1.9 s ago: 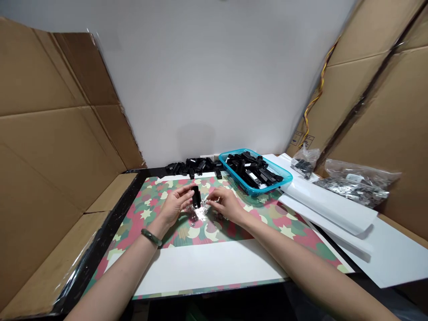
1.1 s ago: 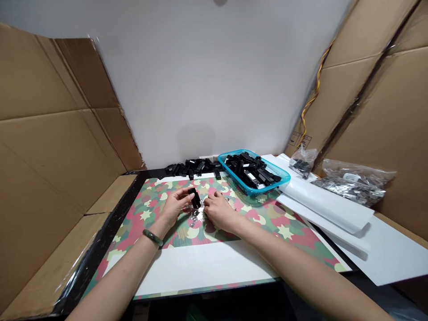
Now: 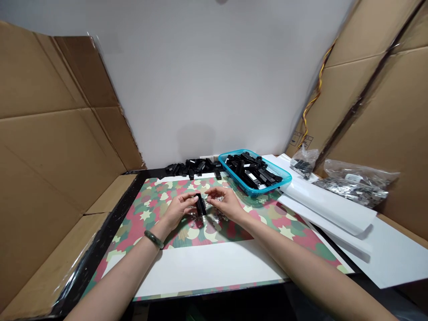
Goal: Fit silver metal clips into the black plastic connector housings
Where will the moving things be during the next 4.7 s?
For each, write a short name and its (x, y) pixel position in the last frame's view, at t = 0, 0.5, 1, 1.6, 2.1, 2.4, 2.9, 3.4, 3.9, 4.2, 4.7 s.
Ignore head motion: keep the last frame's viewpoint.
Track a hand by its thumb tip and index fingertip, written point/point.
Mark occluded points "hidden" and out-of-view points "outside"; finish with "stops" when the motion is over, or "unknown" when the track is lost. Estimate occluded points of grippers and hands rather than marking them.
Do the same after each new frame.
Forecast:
black plastic connector housing: (200, 205) (203, 213) (207, 217) (207, 220) (204, 216) (207, 219) (209, 212) (208, 208) (208, 211) (208, 210) (209, 197)
left hand: (200, 198)/(201, 195) (206, 204)/(207, 200) (207, 208)/(207, 205) (208, 211)/(209, 208) (206, 208)/(206, 208) (208, 211)/(206, 208) (207, 209)/(205, 202) (204, 208)/(201, 201) (203, 207)/(199, 201) (203, 207)/(199, 201) (203, 201)/(199, 192)
right hand: (207, 199)/(205, 195) (208, 198)/(205, 200) (207, 200)/(203, 200) (207, 205)/(204, 204) (208, 200)/(205, 201) (208, 201)/(205, 203) (207, 202)/(202, 200) (208, 206)/(198, 201) (204, 211)/(197, 205) (203, 210)/(196, 204) (204, 200)/(205, 189)

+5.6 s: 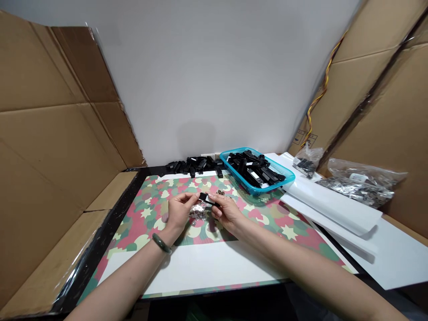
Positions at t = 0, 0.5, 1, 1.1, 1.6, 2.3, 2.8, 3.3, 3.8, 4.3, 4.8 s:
black plastic connector housing: (209, 200) (208, 199) (209, 199) (209, 200) (213, 188) hidden hidden hidden hidden hidden hidden
black plastic connector housing: hidden hidden hidden hidden hidden hidden (205, 163) (208, 175) (213, 191) (214, 196) (214, 193)
left hand: (202, 193)/(200, 197) (201, 193)/(198, 197) (200, 192)/(197, 196) (201, 193)/(197, 196) (199, 190)/(198, 192) (204, 196)/(200, 199) (205, 167)/(204, 163) (211, 175)/(207, 171) (211, 192)/(210, 190) (213, 203)/(212, 193) (210, 202)/(211, 186)
right hand: (208, 194)/(211, 197) (208, 192)/(211, 197) (211, 190)/(208, 192) (211, 191)/(207, 192) (214, 186)/(215, 186) (256, 163)/(256, 159) (265, 161)/(262, 158) (258, 164)/(252, 164) (217, 196)/(212, 182) (217, 199)/(215, 192) (218, 194)/(217, 195)

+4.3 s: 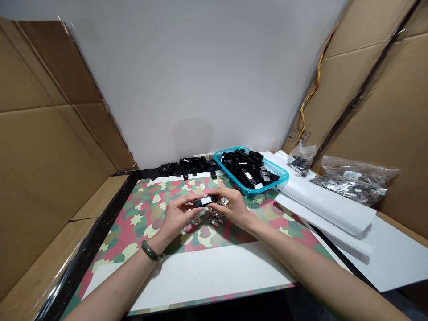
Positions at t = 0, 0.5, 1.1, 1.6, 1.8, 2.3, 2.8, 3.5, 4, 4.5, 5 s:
black plastic connector housing: (205, 201) (205, 197) (191, 194) (193, 196) (193, 197) (195, 198) (198, 200) (199, 201) (201, 204) (199, 208) (201, 209)
left hand: (204, 208)/(203, 197) (201, 207)/(201, 190) (192, 197)/(192, 190) (192, 198)/(195, 192) (193, 199)/(196, 192) (195, 200)/(198, 195) (197, 202)/(200, 195) (198, 203)/(201, 196) (205, 207)/(206, 200) (203, 209)/(208, 202) (204, 209)/(209, 203)
right hand: (209, 203)/(207, 196) (209, 198)/(209, 199) (213, 207)/(213, 208) (214, 205)/(214, 208) (214, 202)/(214, 205) (210, 199)/(214, 202) (210, 199)/(214, 200) (211, 199)/(215, 197) (215, 203)/(212, 206) (210, 207)/(209, 213) (205, 206)/(205, 207)

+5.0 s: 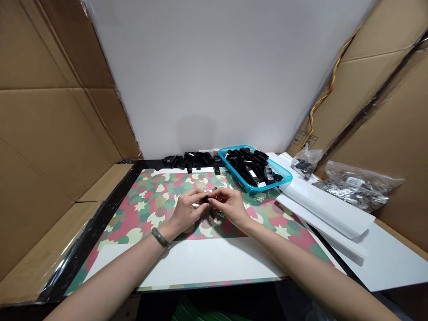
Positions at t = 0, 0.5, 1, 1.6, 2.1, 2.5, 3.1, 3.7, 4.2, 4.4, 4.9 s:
black plastic connector housing: (205, 201) (205, 200) (206, 201) (206, 201) (207, 201) (207, 202) (206, 201) (206, 201) (206, 200) (207, 200) (215, 199)
right hand: (209, 199)/(209, 199) (210, 198)/(210, 200) (211, 200)/(207, 199) (211, 200)/(209, 202) (210, 199)/(209, 201) (210, 200)/(209, 201) (210, 199)/(210, 200) (210, 199)/(210, 200) (211, 200)/(209, 202) (212, 199)/(209, 202) (209, 199)/(207, 189)

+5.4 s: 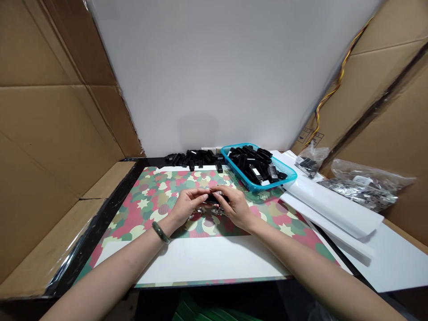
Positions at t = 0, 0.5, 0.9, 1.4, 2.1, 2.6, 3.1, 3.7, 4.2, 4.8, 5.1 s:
black plastic connector housing: (215, 198) (218, 196) (219, 202) (219, 202) (217, 197) (213, 196) (211, 198) (210, 198) (208, 191) (206, 191) (190, 184)
left hand: (210, 194)/(212, 191) (212, 199)/(215, 193) (212, 200)/(216, 194) (212, 201)/(215, 197) (211, 196)/(212, 188) (205, 190)/(208, 192) (205, 187)/(203, 199) (199, 181)/(204, 187) (208, 192)/(206, 187) (213, 200)/(212, 185) (200, 185)/(200, 181)
right hand: (216, 193)/(210, 192) (218, 197)/(215, 191) (217, 202)/(209, 201) (216, 203)/(208, 203) (214, 200)/(210, 192) (211, 194)/(207, 197) (211, 194)/(207, 202) (211, 192)/(205, 200) (218, 186)/(213, 198) (215, 188)/(215, 196) (206, 197)/(206, 198)

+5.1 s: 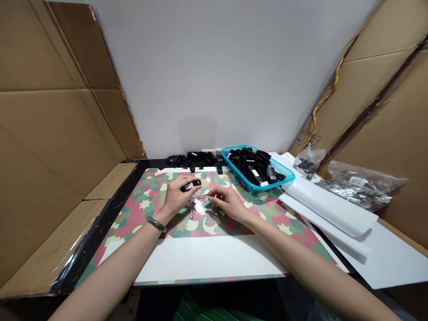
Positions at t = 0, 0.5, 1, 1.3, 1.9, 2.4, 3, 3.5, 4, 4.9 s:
black plastic connector housing: (191, 185) (188, 186) (190, 186) (191, 186) (194, 194) (194, 194) (198, 196) (202, 190) (204, 193) (213, 196)
small silver metal clip: hidden hidden (202, 199) (204, 194) (204, 190) (204, 192) (205, 194) hidden hidden hidden
left hand: (201, 186)/(201, 182) (197, 184)/(196, 182) (198, 186)/(197, 183) (198, 184)/(198, 182) (207, 193)/(207, 191) (208, 194)/(205, 192) (204, 195)/(206, 196) (206, 192)/(212, 186) (206, 197)/(211, 186) (209, 195)/(209, 186)
right hand: (207, 197)/(207, 199) (200, 209)/(200, 209) (202, 200)/(203, 202) (206, 195)/(204, 194) (208, 191)/(207, 186) (206, 191)/(208, 191) (205, 193)/(205, 199) (208, 189)/(209, 192) (207, 190)/(208, 193) (210, 195)/(205, 195)

